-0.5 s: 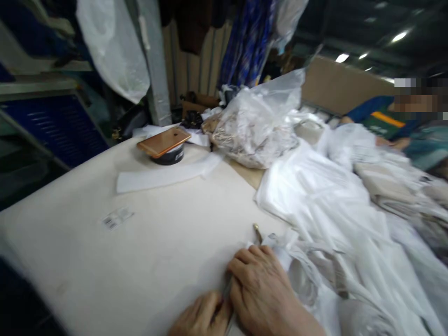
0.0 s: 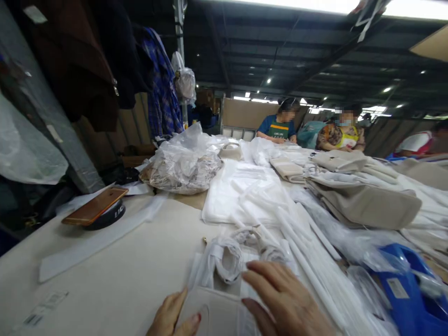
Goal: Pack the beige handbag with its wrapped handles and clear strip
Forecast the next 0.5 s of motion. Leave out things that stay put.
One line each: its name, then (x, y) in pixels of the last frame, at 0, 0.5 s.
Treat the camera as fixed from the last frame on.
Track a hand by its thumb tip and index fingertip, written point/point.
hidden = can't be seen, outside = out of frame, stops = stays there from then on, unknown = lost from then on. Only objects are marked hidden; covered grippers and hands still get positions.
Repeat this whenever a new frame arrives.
beige handbag with wrapped handles: (227, 303) (257, 330)
right hand: (248, 299)/(242, 281) (312, 325)/(290, 312)

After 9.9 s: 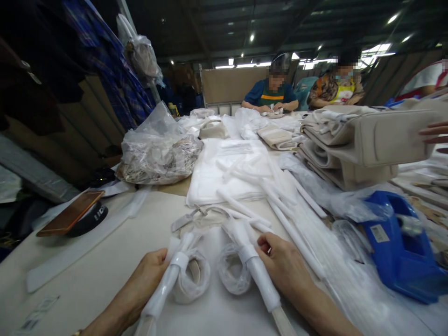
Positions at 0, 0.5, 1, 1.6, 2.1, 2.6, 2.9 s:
beige handbag with wrapped handles: (214, 299) (214, 299) (220, 310) (220, 322) (218, 319) (212, 316) (212, 318)
right hand: (258, 247)/(257, 247) (255, 240)/(258, 246) (259, 236)/(262, 241) stops

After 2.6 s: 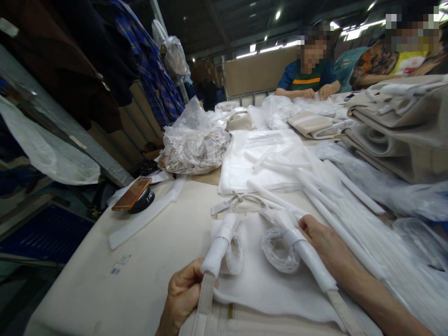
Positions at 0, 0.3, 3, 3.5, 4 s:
beige handbag with wrapped handles: (259, 291) (258, 293) (301, 262) (306, 257) (286, 261)
left hand: (217, 287)/(211, 290) (207, 302)/(196, 307) (319, 253)/(320, 257) (306, 241)/(315, 259) (313, 239)/(320, 257)

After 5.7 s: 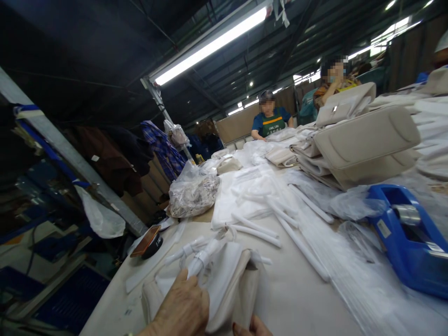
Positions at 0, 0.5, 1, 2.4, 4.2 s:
beige handbag with wrapped handles: (203, 294) (200, 297) (193, 305) (218, 285) (231, 309)
left hand: (202, 321)/(199, 313) (200, 315)/(197, 323) (200, 333)/(191, 328) (177, 253)/(190, 257) unknown

